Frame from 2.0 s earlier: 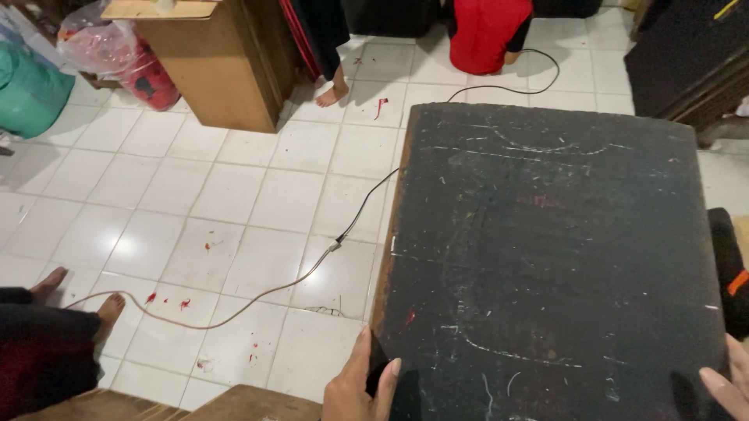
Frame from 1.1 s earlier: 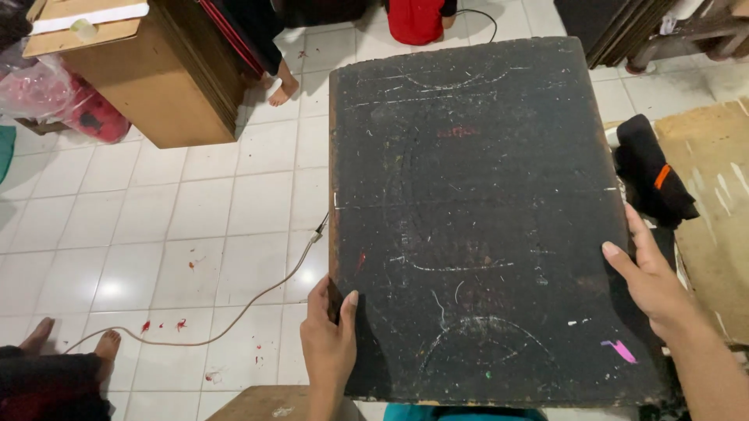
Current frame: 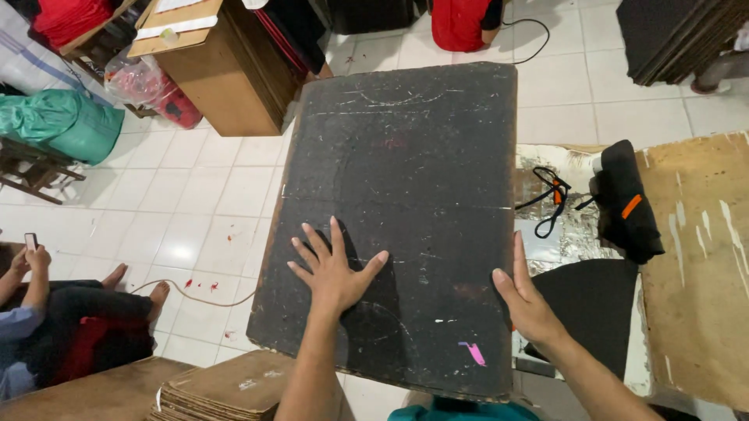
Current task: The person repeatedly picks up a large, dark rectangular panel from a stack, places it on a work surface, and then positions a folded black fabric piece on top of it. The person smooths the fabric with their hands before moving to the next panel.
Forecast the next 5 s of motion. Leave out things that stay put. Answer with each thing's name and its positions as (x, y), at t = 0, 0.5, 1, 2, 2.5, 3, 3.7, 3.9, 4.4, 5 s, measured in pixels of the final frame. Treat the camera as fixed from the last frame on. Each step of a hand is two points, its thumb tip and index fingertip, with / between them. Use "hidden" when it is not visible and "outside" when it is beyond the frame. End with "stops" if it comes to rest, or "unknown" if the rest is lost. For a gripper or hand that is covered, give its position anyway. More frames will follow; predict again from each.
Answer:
black curved fabric piece: (585, 310) (585, 310) (585, 310) (585, 310) (585, 310) (580, 308) (580, 310) (606, 290) (303, 337) (257, 289)
left hand: (385, 254)/(331, 219) (388, 262)/(344, 216) (385, 261)/(341, 216) (331, 252)/(318, 222) (217, 366)/(218, 360) (275, 357)/(253, 354) (370, 293)/(339, 265) (372, 293)/(338, 265) (288, 354)/(295, 282) (260, 304)/(288, 288)
right hand: (497, 270)/(521, 233) (507, 281)/(523, 246) (494, 312)/(522, 279) (490, 316)/(518, 279) (608, 303)/(599, 287) (556, 361)/(545, 343) (569, 335)/(568, 335) (677, 277)/(672, 284) (325, 333)/(319, 316) (248, 300)/(286, 288)

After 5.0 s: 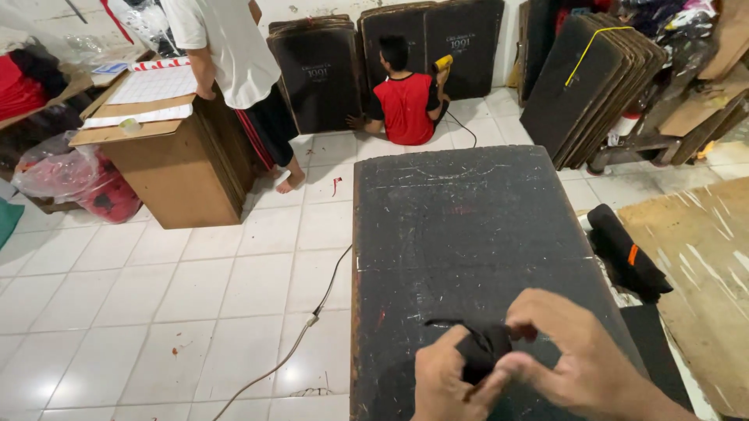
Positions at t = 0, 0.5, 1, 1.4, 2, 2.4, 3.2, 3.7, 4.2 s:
black curved fabric piece: (483, 349) (504, 311) (505, 286) (483, 146) (461, 197) stops
left hand: (520, 360)/(496, 347) (423, 333)/(411, 339) (377, 240)/(384, 233) (374, 140)/(384, 144) (384, 223)/(376, 209) (376, 185)/(359, 177) (375, 209)/(369, 206) (388, 244)/(385, 240) (386, 250)/(385, 249)
right hand: (508, 356)/(512, 343) (613, 295)/(594, 293) (649, 243)/(639, 233) (618, 129)/(609, 123) (553, 218)/(557, 227) (538, 166)/(549, 158) (568, 207)/(579, 219) (555, 240)/(568, 241) (563, 252)/(564, 253)

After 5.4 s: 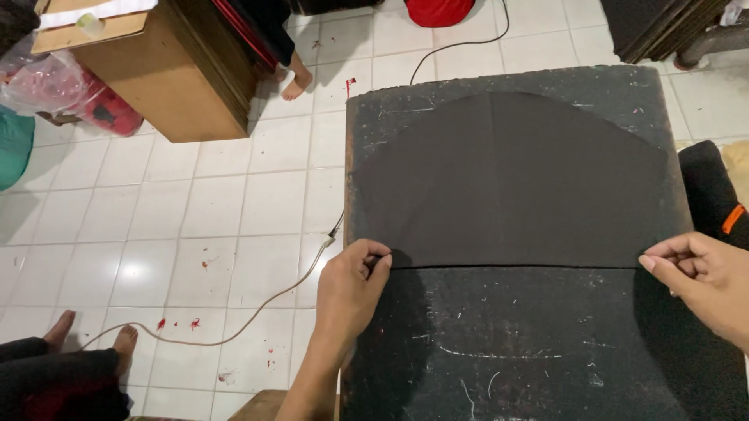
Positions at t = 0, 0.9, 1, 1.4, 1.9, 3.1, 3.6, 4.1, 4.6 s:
left hand: (387, 260)/(388, 261) (458, 315)/(451, 251) (410, 288)/(379, 233) (560, 322)/(552, 243) (523, 278)/(526, 219) (448, 194)/(446, 153) (506, 287)/(524, 245) (443, 320)/(411, 276) (422, 370)/(385, 326)
right hand: (645, 258)/(651, 260) (544, 315)/(546, 245) (583, 308)/(607, 243) (575, 316)/(605, 253) (507, 316)/(519, 246) (498, 279)/(461, 244) (475, 168)/(459, 128) (612, 205)/(647, 158) (527, 280)/(543, 217)

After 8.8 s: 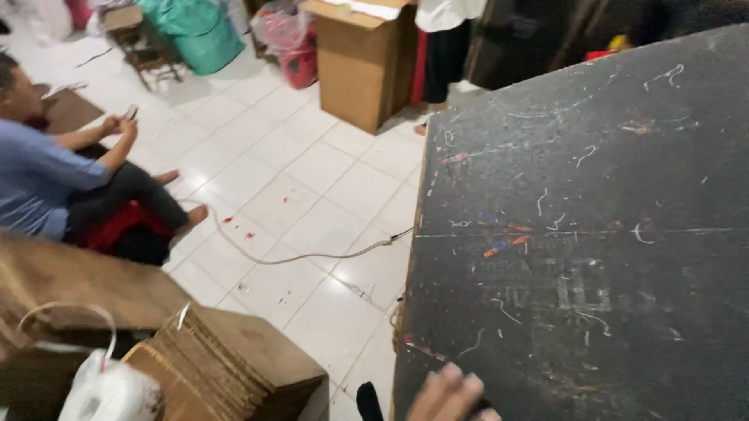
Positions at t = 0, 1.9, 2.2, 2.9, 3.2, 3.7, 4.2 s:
dark panel with orange and blue stains: hidden (611, 250) (613, 252) (609, 297) (604, 284) (614, 289) (627, 292)

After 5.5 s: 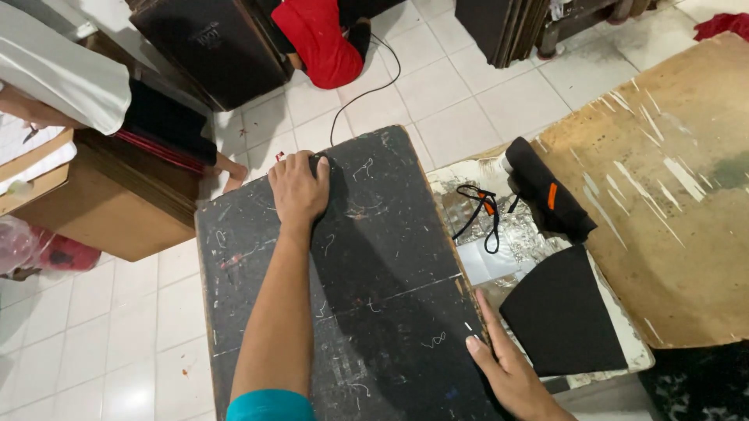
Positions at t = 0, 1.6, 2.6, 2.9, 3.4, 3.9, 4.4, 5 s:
dark panel with orange and blue stains: (345, 313) (341, 316) (348, 324) (347, 332) stops
black curved fabric piece: (564, 313) (564, 313) (564, 313) (564, 313) (564, 313) (567, 319) (586, 311) outside
left hand: (324, 159)/(311, 158) (352, 229)/(346, 220) outside (379, 348)/(316, 326) (367, 340)/(337, 322) (371, 346)/(339, 320) (370, 354)/(365, 347) outside
right hand: (470, 335)/(480, 289) (466, 333)/(480, 288) (471, 351)/(481, 292) (538, 346)/(518, 306) (581, 361)/(573, 348) (557, 372)/(555, 368) (658, 257)/(659, 262) outside

